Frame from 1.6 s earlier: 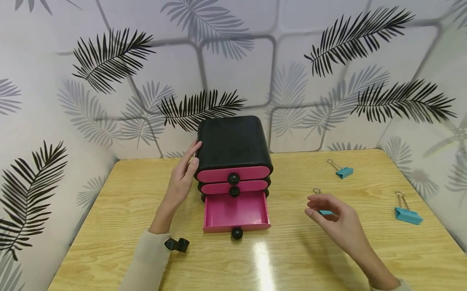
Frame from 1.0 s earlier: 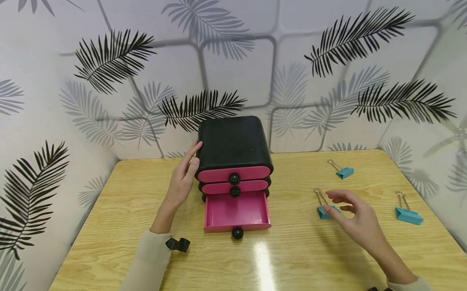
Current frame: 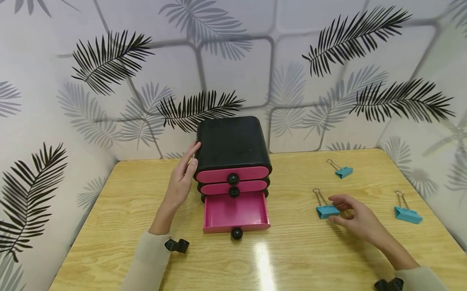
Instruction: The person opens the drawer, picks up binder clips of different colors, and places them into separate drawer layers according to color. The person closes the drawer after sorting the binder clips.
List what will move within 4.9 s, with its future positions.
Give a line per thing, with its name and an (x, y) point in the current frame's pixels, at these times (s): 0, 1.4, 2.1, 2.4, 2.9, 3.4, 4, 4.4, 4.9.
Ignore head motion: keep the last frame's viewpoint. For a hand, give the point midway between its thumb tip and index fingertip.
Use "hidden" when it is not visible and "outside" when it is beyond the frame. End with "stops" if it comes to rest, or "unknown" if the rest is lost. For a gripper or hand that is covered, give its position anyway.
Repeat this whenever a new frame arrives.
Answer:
blue binder clip: (328, 210) (327, 211) (326, 205) (321, 202) (316, 198) (307, 203) (299, 206) (291, 211) (282, 217)
right hand: (322, 202) (318, 208) (318, 199) (316, 197) (312, 193) (307, 199) (299, 201) (292, 206) (284, 211)

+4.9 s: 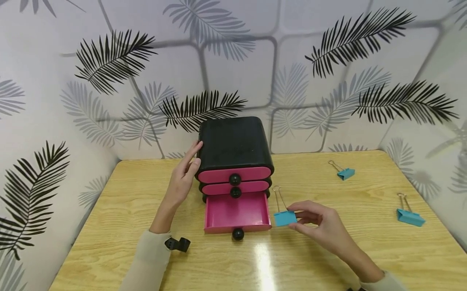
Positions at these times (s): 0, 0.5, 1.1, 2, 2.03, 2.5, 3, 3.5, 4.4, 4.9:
blue binder clip: (285, 217) (276, 219) (265, 220) (255, 218) (254, 218) (247, 216) (239, 216) (231, 217) (222, 218) (218, 218)
right hand: (286, 211) (277, 213) (267, 213) (259, 212) (258, 212) (251, 210) (243, 211) (237, 211) (228, 213) (226, 214)

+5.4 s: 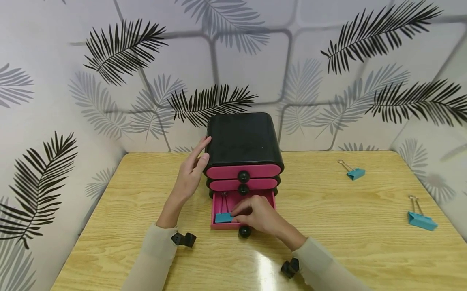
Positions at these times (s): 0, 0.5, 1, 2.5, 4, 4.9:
right hand: (233, 212) (234, 212) (237, 210) (277, 191) (332, 169) (353, 164)

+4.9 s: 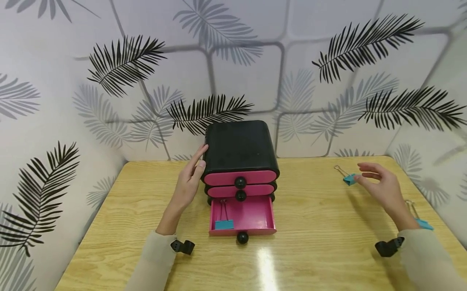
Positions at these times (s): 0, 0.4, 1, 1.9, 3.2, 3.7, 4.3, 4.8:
blue binder clip: (350, 179) (350, 179) (350, 179) (353, 180) (342, 179) (342, 178) (340, 180) (336, 181)
right hand: (348, 169) (346, 168) (343, 172) (340, 177) (338, 177) (339, 176) (336, 179) (334, 180)

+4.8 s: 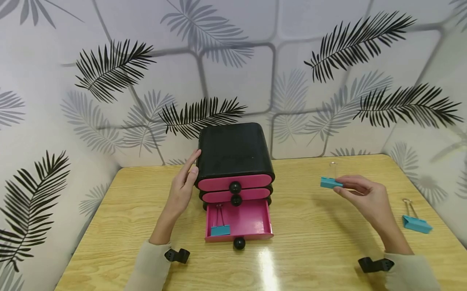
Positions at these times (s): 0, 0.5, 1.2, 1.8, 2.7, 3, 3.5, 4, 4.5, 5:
blue binder clip: (331, 183) (324, 188) (312, 193) (296, 200) (284, 213) (281, 218) (273, 223) (265, 223) (261, 221) (252, 223)
right hand: (329, 181) (323, 185) (312, 191) (299, 198) (287, 209) (284, 213) (277, 217) (269, 217) (265, 216) (257, 218)

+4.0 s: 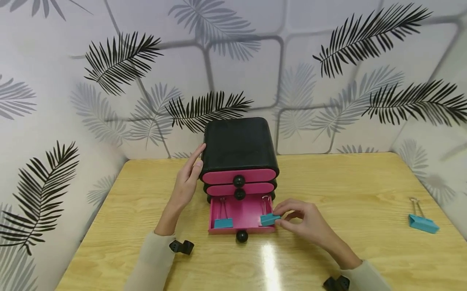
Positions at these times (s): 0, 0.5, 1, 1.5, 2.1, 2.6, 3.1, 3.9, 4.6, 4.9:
blue binder clip: (269, 218) (265, 217) (256, 218) (248, 218) (242, 221) stops
right hand: (273, 213) (269, 211) (261, 213) (252, 212) (246, 214) (246, 216) (247, 216) (246, 217) (255, 210) (261, 208)

